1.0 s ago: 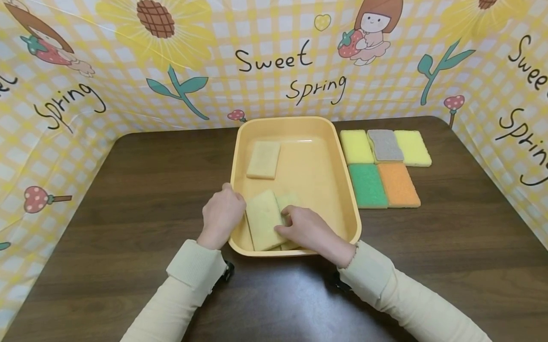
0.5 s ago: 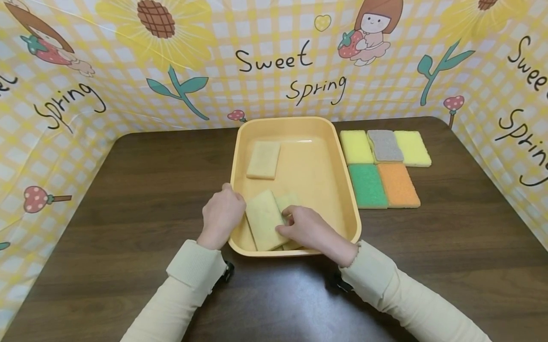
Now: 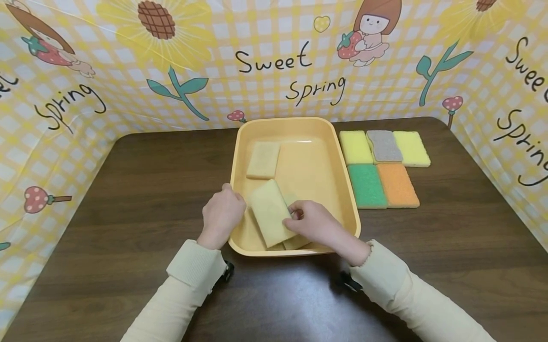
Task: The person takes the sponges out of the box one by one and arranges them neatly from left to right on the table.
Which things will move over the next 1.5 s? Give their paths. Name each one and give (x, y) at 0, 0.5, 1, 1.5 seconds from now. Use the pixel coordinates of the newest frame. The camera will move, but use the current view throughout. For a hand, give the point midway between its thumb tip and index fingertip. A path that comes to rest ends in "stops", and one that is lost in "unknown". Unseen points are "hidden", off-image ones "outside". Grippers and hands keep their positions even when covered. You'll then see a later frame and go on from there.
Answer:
pale yellow sponge: (272, 213) (287, 201) (302, 189) (326, 178)
right hand: (277, 218) (292, 204) (308, 193) (332, 179)

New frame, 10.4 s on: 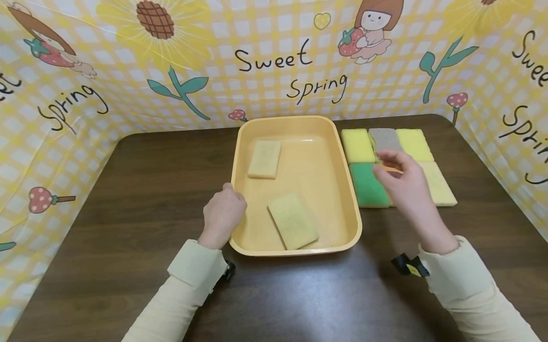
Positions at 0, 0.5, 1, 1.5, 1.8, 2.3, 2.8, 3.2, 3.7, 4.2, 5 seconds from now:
right hand: (363, 159) (313, 188) (291, 203) (289, 212) (289, 213) (290, 214) (293, 219) (296, 221) (296, 215) (292, 213) (290, 209)

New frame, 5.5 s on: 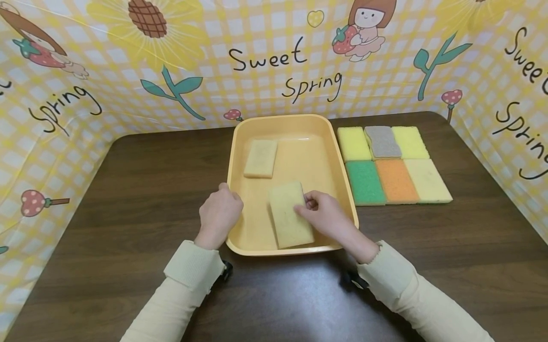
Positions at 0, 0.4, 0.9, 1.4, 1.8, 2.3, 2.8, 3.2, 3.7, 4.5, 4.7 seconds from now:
pale yellow sponge: (291, 215) (297, 213) (318, 207) (340, 208) (354, 207) (370, 208) (380, 208) (386, 216) (384, 229) stops
right hand: (290, 207) (298, 204) (319, 200) (338, 200) (354, 200) (370, 201) (379, 202) (384, 208) (380, 221) stops

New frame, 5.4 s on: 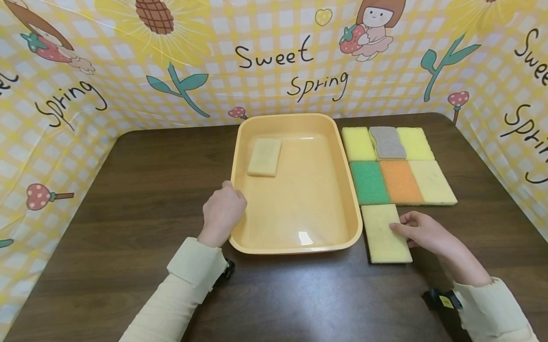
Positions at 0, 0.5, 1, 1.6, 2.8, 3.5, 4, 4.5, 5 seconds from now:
right hand: (384, 224) (383, 225) (383, 225) (383, 224) (384, 221) (375, 179) (331, 141) (288, 133) (270, 144)

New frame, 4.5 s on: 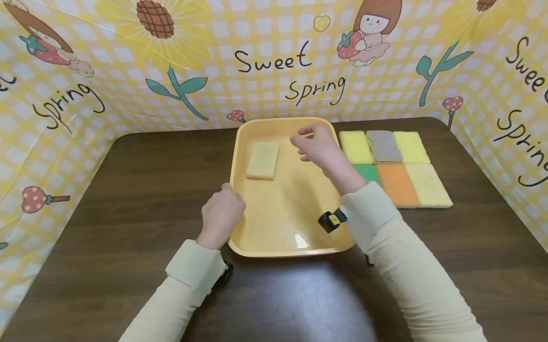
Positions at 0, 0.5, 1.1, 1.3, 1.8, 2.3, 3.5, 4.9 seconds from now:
right hand: (287, 136) (268, 147) (269, 160) (266, 167) (263, 167) (263, 168) (266, 174) (269, 170)

